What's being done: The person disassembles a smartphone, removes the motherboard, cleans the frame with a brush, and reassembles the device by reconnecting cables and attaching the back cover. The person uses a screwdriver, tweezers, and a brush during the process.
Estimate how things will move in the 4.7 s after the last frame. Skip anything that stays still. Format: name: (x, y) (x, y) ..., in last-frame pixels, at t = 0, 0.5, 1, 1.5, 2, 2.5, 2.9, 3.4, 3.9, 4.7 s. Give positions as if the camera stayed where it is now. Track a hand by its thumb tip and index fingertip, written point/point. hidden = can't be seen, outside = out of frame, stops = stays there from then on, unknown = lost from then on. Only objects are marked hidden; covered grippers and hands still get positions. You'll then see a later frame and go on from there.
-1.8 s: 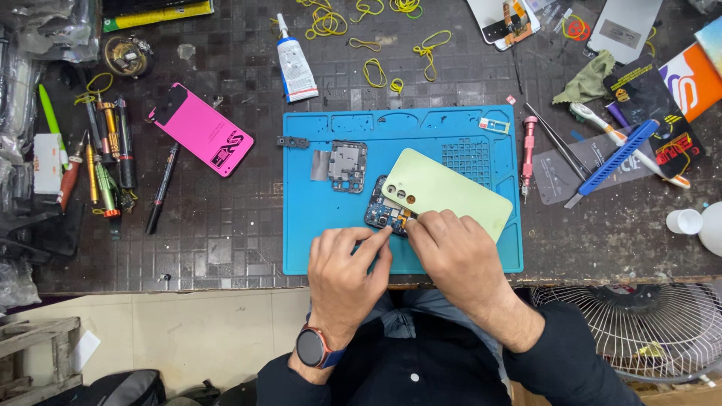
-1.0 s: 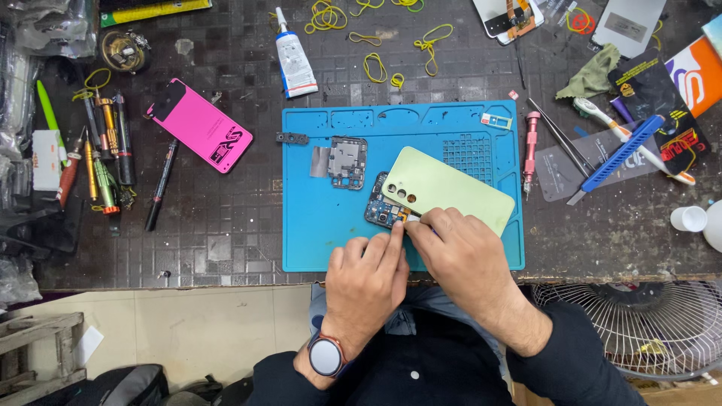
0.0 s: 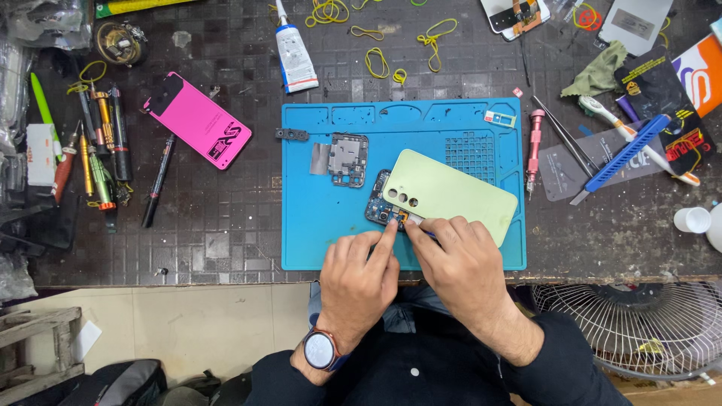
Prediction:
light green phone back cover: (450, 194) (450, 197) (451, 199) (449, 200) (450, 199) (451, 197) (451, 198) (450, 198) (450, 198) (439, 204)
right hand: (415, 237)/(411, 219) (414, 238)/(410, 222) (414, 240)/(410, 221) (415, 240)/(411, 222) (415, 238)/(411, 219) (413, 239)/(411, 221) (413, 239)/(412, 224) (416, 237)/(413, 223) (418, 247)/(417, 231) (446, 252)/(457, 175)

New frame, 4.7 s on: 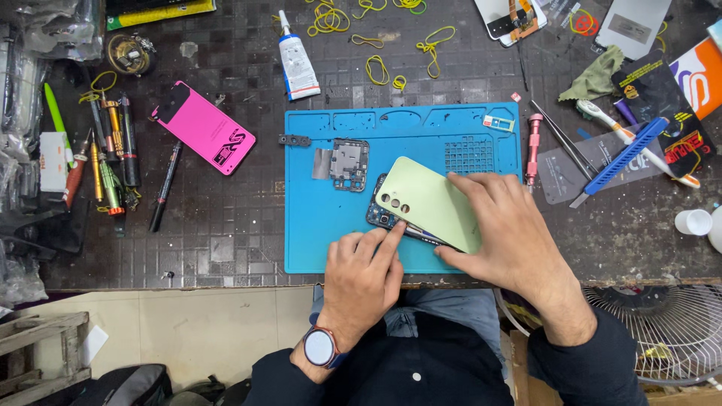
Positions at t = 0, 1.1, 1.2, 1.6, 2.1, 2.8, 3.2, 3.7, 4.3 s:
light green phone back cover: (438, 206) (429, 207) (430, 213) (440, 221) (451, 200) (449, 190) (455, 181) (466, 182) (471, 194)
black smartphone body: (421, 226) (415, 231) (415, 237) (427, 228) (425, 215) (424, 211) (429, 204) (436, 202) (438, 208)
left hand: (393, 258)/(399, 224) (358, 236)/(351, 197) (386, 238)/(379, 186) (410, 208)/(396, 174) (417, 187)/(396, 172) (422, 181)/(400, 166) (411, 183)/(406, 164) (405, 184)/(410, 167) (413, 187)/(408, 163)
right hand: (445, 254)/(455, 177) (445, 255)/(446, 190) (445, 263)/(439, 201) (447, 257)/(422, 217) (446, 212)/(464, 186) (454, 192)/(462, 185) (463, 184)/(472, 177) (474, 177)/(477, 169) (472, 183)/(475, 174)

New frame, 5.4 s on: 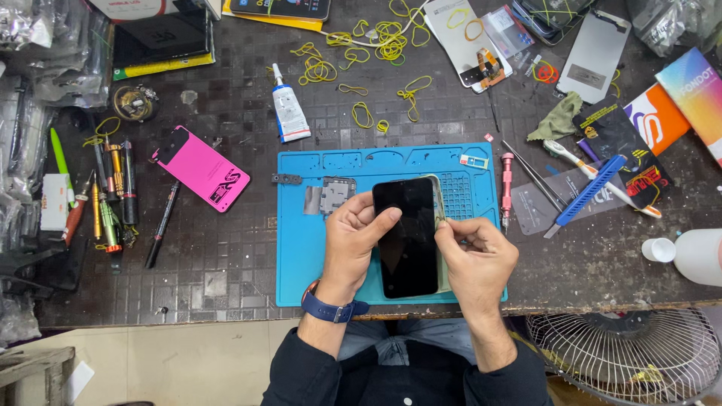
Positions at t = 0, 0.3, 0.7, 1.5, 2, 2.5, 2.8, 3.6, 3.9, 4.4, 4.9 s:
light green phone back cover: (441, 230) (440, 231) (440, 231) (441, 229) (441, 229) (440, 227) (436, 225) (426, 230) (405, 228) (394, 235) (386, 230)
black smartphone body: (407, 238) (406, 239) (407, 239) (406, 240) (406, 239) (405, 236) (404, 234) (407, 240) (396, 236) (376, 253) (369, 251)
left hand: (395, 213)/(393, 192) (394, 214)/(394, 192) (394, 213)/(393, 190) (393, 213)/(393, 191) (393, 214)/(393, 191) (392, 211)/(390, 187) (389, 207)/(389, 184) (415, 222)/(402, 190) (395, 223)/(396, 194) (356, 220)/(380, 179) (343, 211)/(383, 180)
right hand: (443, 226)/(446, 225) (443, 225)/(446, 224) (443, 225)/(447, 225) (443, 225)/(446, 225) (443, 225)/(447, 224) (443, 226)/(448, 222) (440, 229)/(447, 222) (428, 248)/(432, 223) (409, 255)/(415, 232) (396, 260)/(396, 242) (372, 258)/(370, 238)

